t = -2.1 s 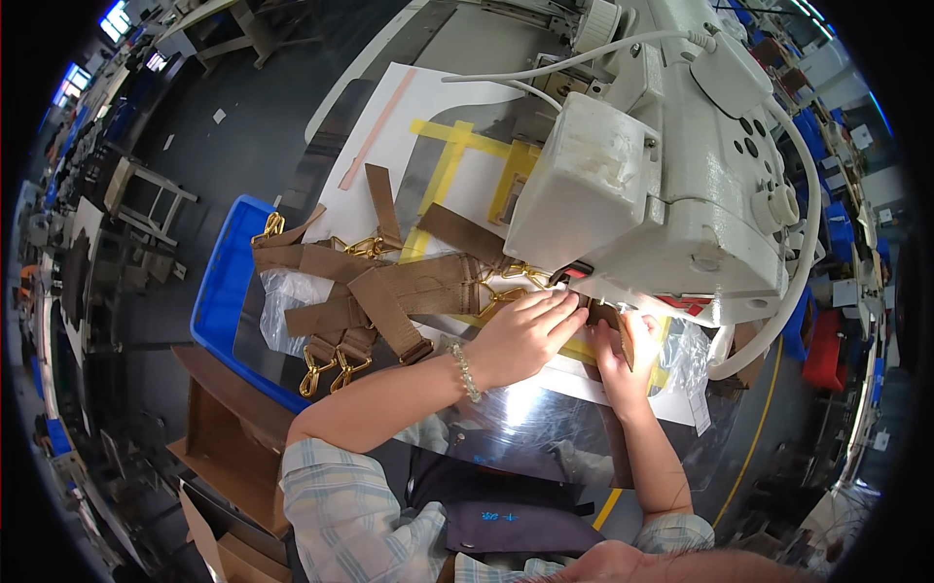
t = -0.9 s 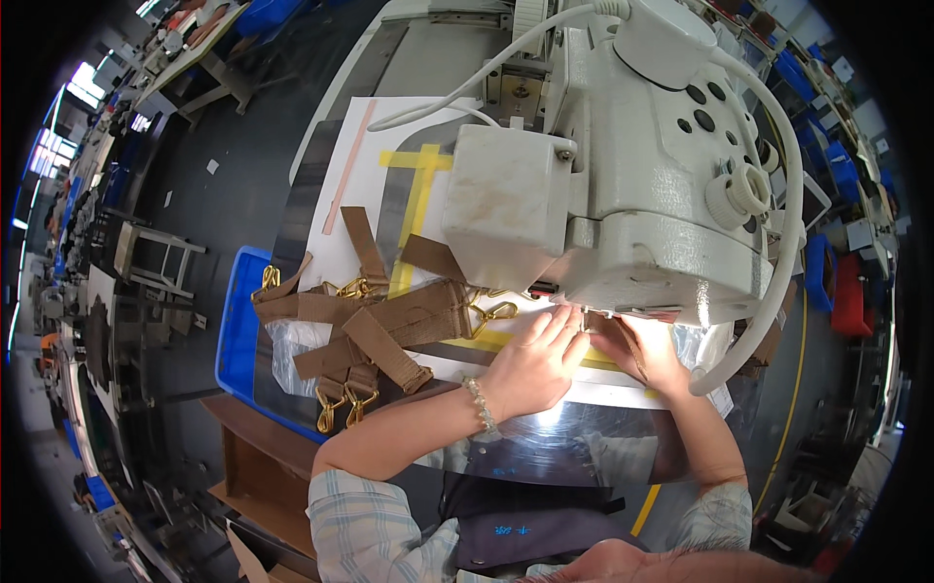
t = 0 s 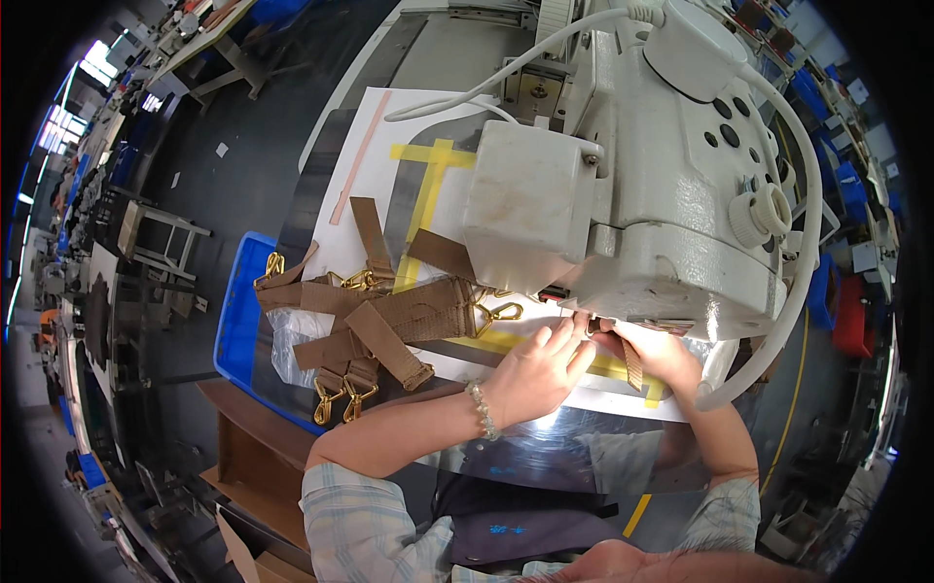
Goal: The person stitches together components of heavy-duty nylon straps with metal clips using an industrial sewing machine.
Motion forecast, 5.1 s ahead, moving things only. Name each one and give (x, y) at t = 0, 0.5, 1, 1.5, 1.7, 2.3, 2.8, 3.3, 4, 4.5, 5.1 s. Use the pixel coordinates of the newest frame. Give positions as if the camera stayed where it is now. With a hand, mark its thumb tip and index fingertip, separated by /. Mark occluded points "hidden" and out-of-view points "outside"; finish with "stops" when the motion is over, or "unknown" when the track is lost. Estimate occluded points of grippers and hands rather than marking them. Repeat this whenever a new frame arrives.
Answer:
brown nylon strap piece: (625, 347) (622, 356) (619, 357) (617, 363) stops
left hand: (570, 374)/(582, 339) (560, 364)/(576, 335) (562, 339)/(561, 318) (556, 345)/(563, 315) (555, 347)/(566, 318) (556, 343)/(569, 316) (555, 346)/(558, 324) (545, 335)/(523, 334) (565, 360)/(570, 327) (548, 348)/(546, 322) (544, 343)/(562, 327)
right hand: (601, 342)/(602, 326) (611, 351)/(592, 331) (612, 355)/(591, 339) (609, 350)/(595, 338) (607, 349)/(591, 335) (612, 354)/(588, 332) (613, 352)/(589, 334) (622, 353)/(599, 333) (611, 353)/(585, 333) stops

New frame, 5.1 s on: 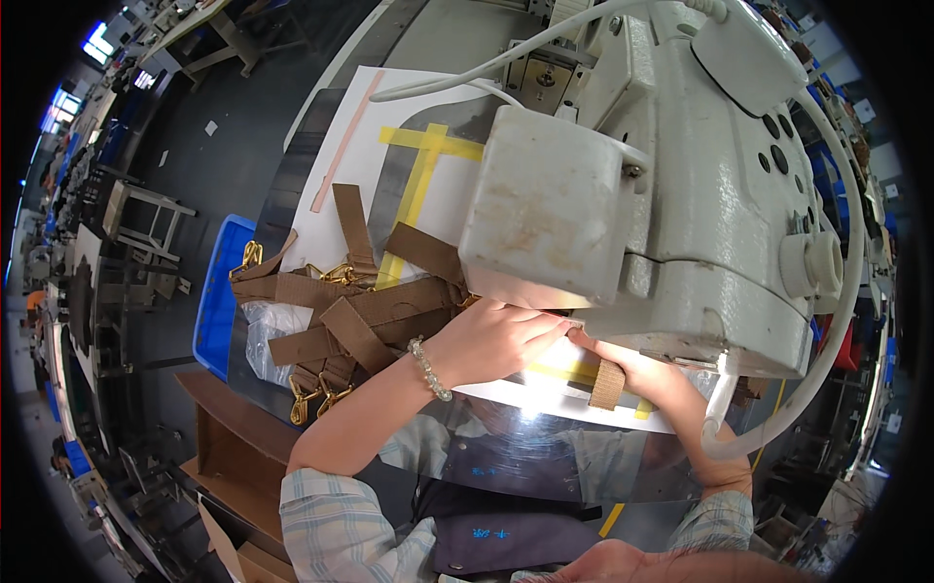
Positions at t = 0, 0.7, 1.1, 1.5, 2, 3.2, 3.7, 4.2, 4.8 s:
brown nylon strap piece: (607, 372) (606, 369) (608, 369) (609, 371) (624, 355) (557, 355) (547, 332) (537, 321) (574, 306)
left hand: (531, 347)/(551, 332) (537, 339)/(559, 326) (544, 349)/(554, 336) (545, 347)/(555, 337) (553, 344)/(574, 329) (533, 342)/(557, 323) (533, 343)/(555, 309) (537, 343)/(555, 327) (550, 319)/(567, 313)
right hand: (598, 356)/(575, 337) (601, 361)/(580, 342) (599, 358)/(583, 341) (597, 355)/(586, 341) (595, 351)/(611, 316) (588, 354)/(592, 336) (581, 344)/(590, 334) (583, 345)/(587, 335) (593, 339)/(592, 328)

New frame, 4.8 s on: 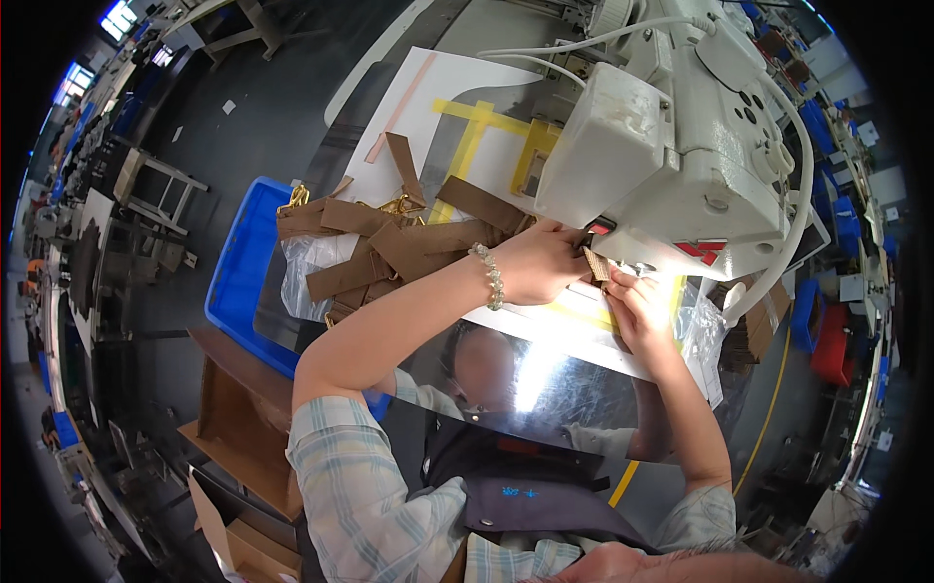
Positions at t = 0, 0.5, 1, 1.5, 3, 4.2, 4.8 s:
brown nylon strap piece: (595, 264) (591, 261) (595, 259) (623, 273) (605, 260) (613, 292) (611, 303)
left hand: (575, 273)/(589, 270) (582, 275)/(588, 274) (576, 274)/(579, 275) (591, 273)/(589, 267) (564, 284)/(581, 269) (614, 359)/(621, 337) (613, 366)/(617, 340)
right hand: (611, 295)/(611, 284) (613, 294)/(612, 282) (613, 290)/(612, 280) (616, 293)/(617, 286) (612, 299)/(616, 283) (620, 312)/(624, 289) (612, 326)/(614, 299)

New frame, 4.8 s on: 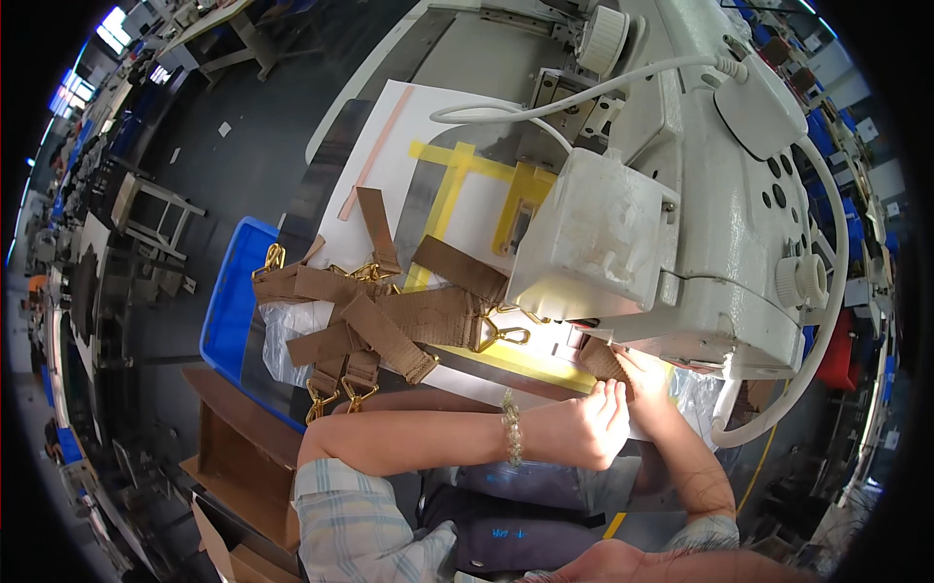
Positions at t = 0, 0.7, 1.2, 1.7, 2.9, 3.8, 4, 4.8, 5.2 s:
brown nylon strap piece: (603, 360) (566, 344) (613, 357) (614, 371) (621, 374) (617, 386) (617, 388) (618, 396) (620, 399)
left hand: (601, 430)/(606, 404) (537, 367)/(541, 351) (610, 428)/(621, 409) (571, 386)/(581, 357) (562, 378)/(573, 355) (545, 353)/(567, 342) (555, 355)/(579, 342) (556, 366)/(550, 346) (556, 370)/(556, 343)
right hand: (605, 381)/(606, 353) (601, 371)/(598, 353) (613, 364)/(613, 347) stops

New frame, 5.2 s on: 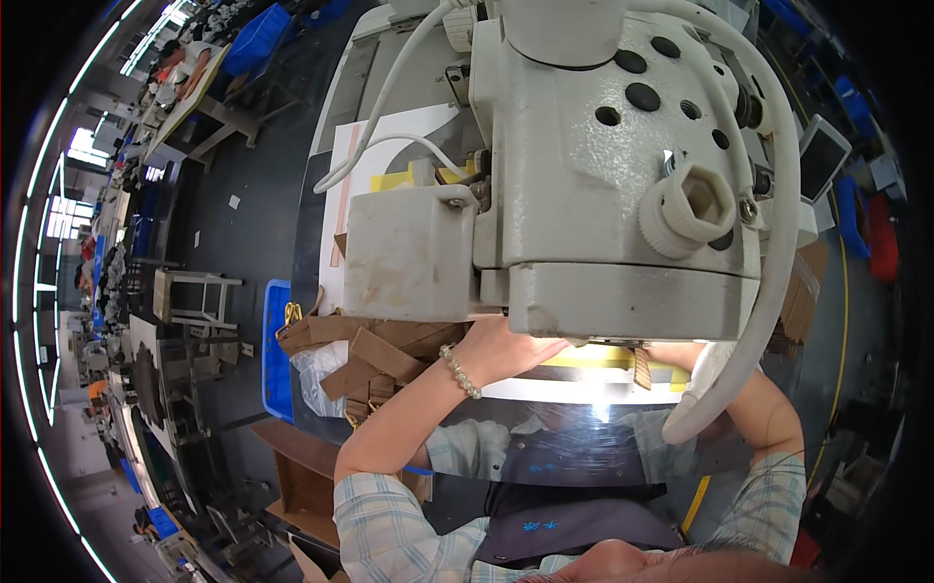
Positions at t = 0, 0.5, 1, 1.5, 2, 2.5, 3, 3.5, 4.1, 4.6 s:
brown nylon strap piece: (641, 363) (639, 362) (638, 360) (641, 357) (649, 339) (632, 333) (607, 334) (557, 322) stops
left hand: (565, 349)/(561, 322) (529, 351)/(526, 339) (537, 337)/(563, 326) (555, 338)/(571, 331) (562, 335)/(578, 325) (566, 341)/(571, 332) (570, 334)/(580, 318) (569, 338)/(569, 318) (568, 336)/(580, 323) (551, 334)/(567, 320)
right hand: (625, 331)/(618, 319) (625, 331)/(616, 319) (616, 333)/(607, 318) (618, 328)/(605, 302) (624, 350)/(621, 315) (620, 315)/(615, 287) (617, 322)/(620, 299) (613, 331)/(609, 319) (610, 332)/(600, 313) (604, 328)/(601, 315)

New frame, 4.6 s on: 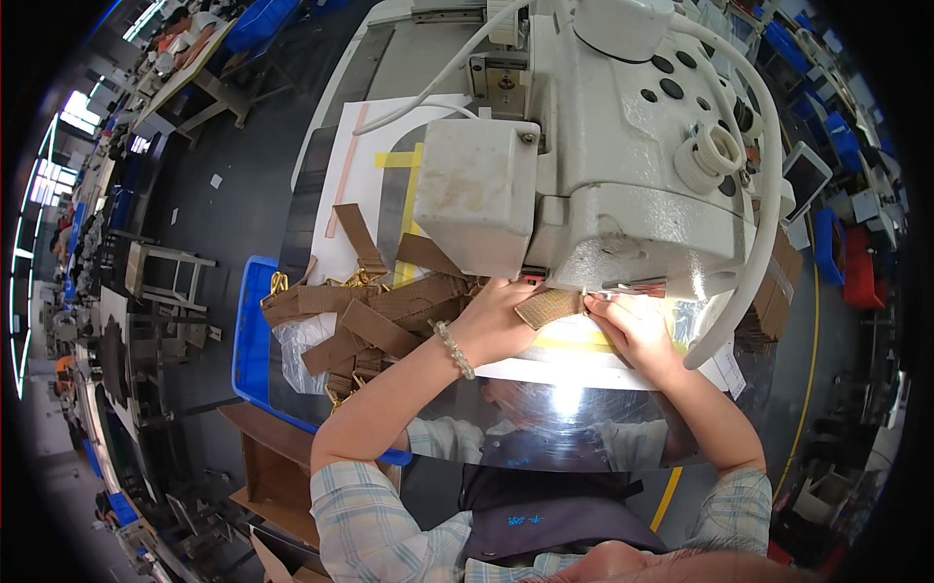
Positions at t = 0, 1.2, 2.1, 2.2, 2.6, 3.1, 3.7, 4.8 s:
brown nylon strap piece: (549, 306) (546, 304) (544, 297) (545, 298) (538, 297) (570, 326) hidden hidden
left hand: (543, 319)/(559, 306) (539, 314)/(552, 304) (527, 309)/(558, 303) (524, 311)/(550, 300) (519, 350)/(518, 327) (560, 333)/(549, 316) (521, 329)/(521, 326) (522, 324)/(535, 311)
right hand: (594, 316)/(592, 302) (592, 320)/(589, 301) (593, 319)/(588, 297) (594, 320)/(588, 297) (594, 321)/(586, 298) (588, 340)/(583, 312) (592, 349)/(591, 323) (588, 348)/(589, 313)

